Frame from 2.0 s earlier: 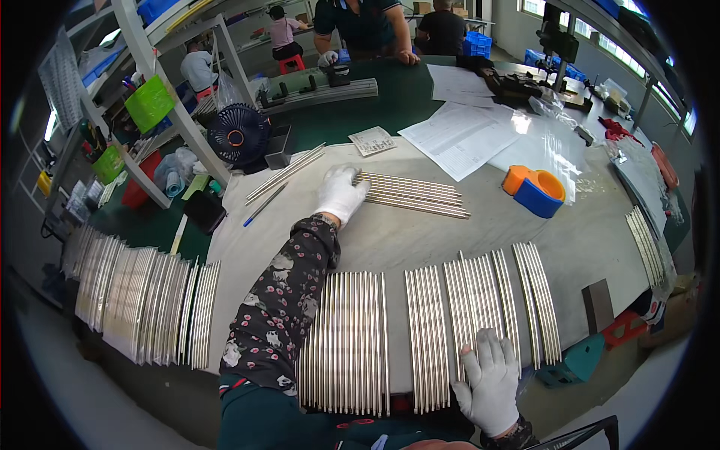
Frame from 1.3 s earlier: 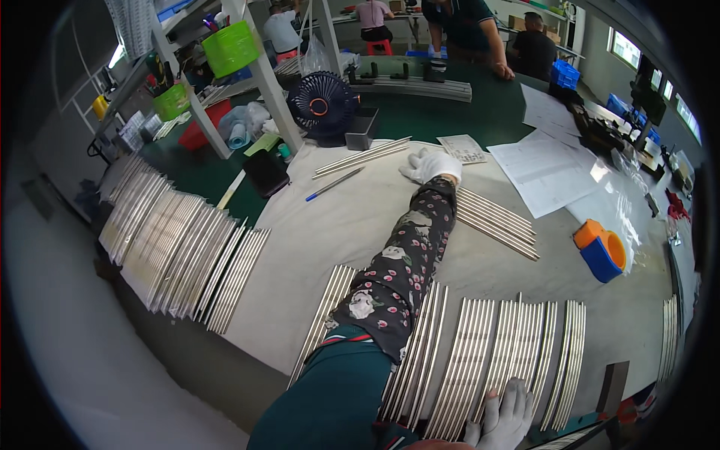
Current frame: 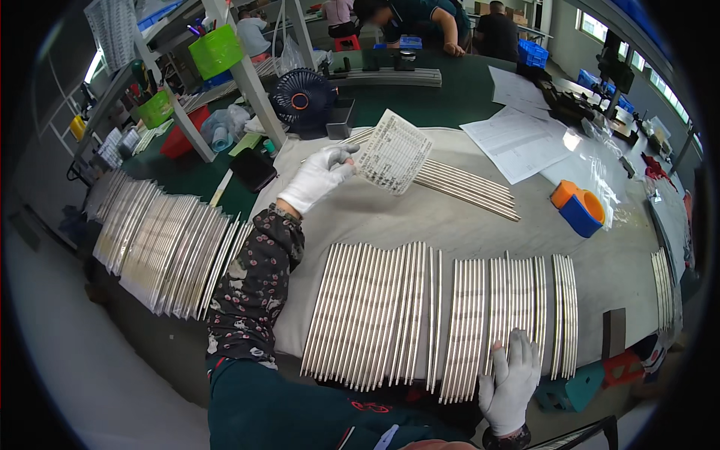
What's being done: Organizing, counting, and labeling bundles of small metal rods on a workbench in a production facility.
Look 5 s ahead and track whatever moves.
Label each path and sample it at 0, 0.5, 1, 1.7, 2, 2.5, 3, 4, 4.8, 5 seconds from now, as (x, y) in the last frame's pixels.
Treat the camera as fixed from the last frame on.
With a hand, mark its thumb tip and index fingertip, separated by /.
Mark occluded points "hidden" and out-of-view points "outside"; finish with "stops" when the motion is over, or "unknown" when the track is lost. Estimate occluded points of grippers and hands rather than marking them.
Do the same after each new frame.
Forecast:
white printed form card: (393, 152) (319, 207) (302, 197) (302, 182) (329, 200) (342, 209) (332, 215) stops
blue-capped ballpoint pen: (319, 171) (319, 171) (319, 171) (362, 153) (387, 143) (342, 173) (350, 171) (338, 176) stops
left hand: (354, 166)/(352, 171) (306, 193)/(312, 189) (287, 185)/(299, 181) (273, 178)/(286, 177) (304, 185)/(313, 187) (310, 193)/(314, 196) (353, 247)/(345, 236) (371, 265)/(346, 242) (374, 266)/(350, 242) (372, 266)/(347, 236)
right hand: (484, 376)/(500, 343) (498, 373)/(512, 340) (411, 224)/(387, 195) (360, 183)/(354, 173) (402, 138)/(408, 142) (358, 161)/(350, 163) (345, 181)/(348, 177) (339, 197)/(343, 197) stops

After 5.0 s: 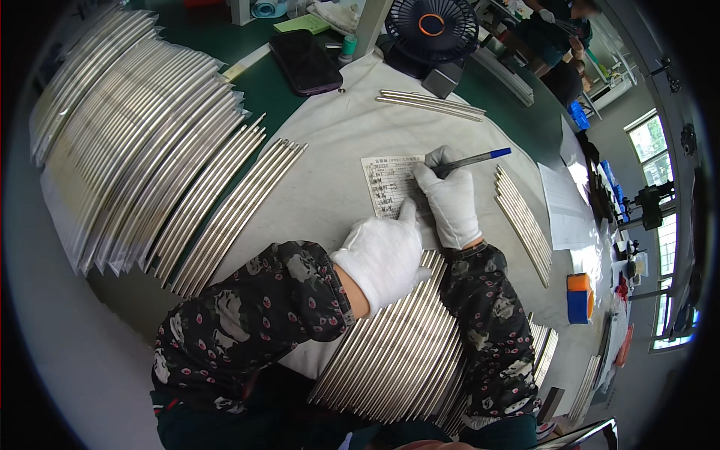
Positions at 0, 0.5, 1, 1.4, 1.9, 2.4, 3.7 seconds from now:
blue-capped ballpoint pen: (468, 161) (483, 179) (483, 194) (484, 191) (486, 190) (481, 188) (538, 228)
green label pad: (302, 25) (302, 25) (302, 25) (302, 25) (318, 22) outside (471, 226)
left hand: (415, 271)/(398, 218) (434, 251)/(413, 217) (310, 25)/(300, 18) (319, 41)/(292, 19) (314, 42)/(295, 25) outside (446, 296)/(456, 248)
right hand: (415, 167)/(421, 169) (463, 153)/(457, 145) (459, 157)/(450, 162) (455, 163)/(446, 165) (455, 165)/(446, 171) (452, 158)/(443, 163) (496, 206)/(495, 205)

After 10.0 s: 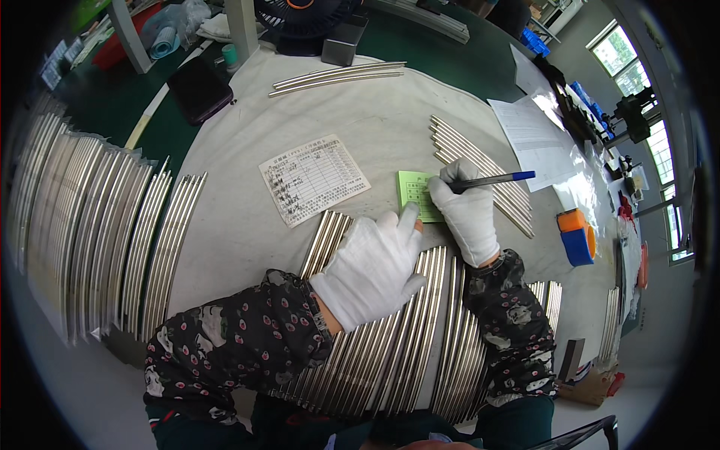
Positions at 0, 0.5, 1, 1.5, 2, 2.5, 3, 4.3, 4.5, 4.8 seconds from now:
blue-capped ballpoint pen: (488, 180) (493, 180) (499, 179) (492, 178) (493, 179) (492, 178) (495, 177) (495, 199) (493, 200) (493, 209)
green label pad: (422, 196) (422, 196) (422, 196) (422, 196) (422, 196) (422, 196) (422, 196) (438, 195) (428, 189) (426, 187)
left hand: (413, 279)/(408, 227) (414, 278)/(409, 228) (411, 278)/(409, 227) (410, 278)/(408, 227) (411, 278)/(408, 227) (410, 277)/(407, 227) (409, 278)/(406, 227) (419, 236)/(414, 187) (415, 217)/(400, 164) (415, 219)/(399, 166)
right hand: (433, 183)/(442, 189) (435, 182)/(441, 187) (439, 181)/(444, 187) (437, 181)/(444, 188) (440, 181)/(445, 188) (439, 182)/(443, 187) (443, 182)/(449, 188) (478, 164)/(478, 158) (476, 175)/(475, 174) (476, 186)/(475, 185)

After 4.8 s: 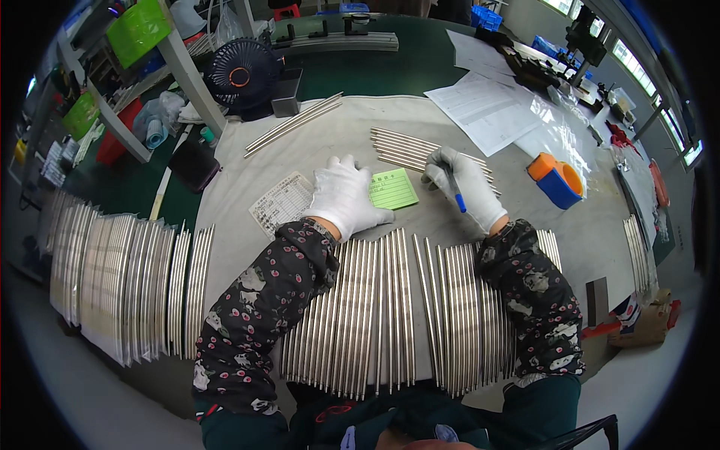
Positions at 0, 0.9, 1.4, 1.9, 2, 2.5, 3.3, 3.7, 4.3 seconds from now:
white printed form card: (282, 204) (282, 204) (282, 204) (282, 204) (282, 204) (282, 204) (286, 208) (417, 79) (419, 92)
blue-capped ballpoint pen: (453, 186) (418, 203) (377, 208) (381, 190) (384, 162) (436, 89) (321, 198) (447, 77) (435, 142)
green label pad: (393, 189) (390, 193) (366, 182) (371, 195) stops
single green label slip: hidden (371, 165) (310, 176) (295, 188) (321, 152) (433, 61) (364, 87) stops
left hand: (387, 218)/(363, 179) (376, 179)/(368, 169) (315, 190)/(320, 189) (303, 204)/(308, 194) (300, 215)/(297, 196) (302, 236)/(298, 218) (268, 217)/(264, 206) (276, 220)/(275, 207) (286, 217)/(286, 204)
right hand: (429, 172)/(430, 172) (391, 194)/(400, 167) (366, 205)/(382, 176) (351, 184)/(352, 161) (364, 154)/(367, 134) (449, 80)/(452, 68) (319, 186)/(306, 174) (434, 77)/(448, 73) (393, 133)/(387, 152)

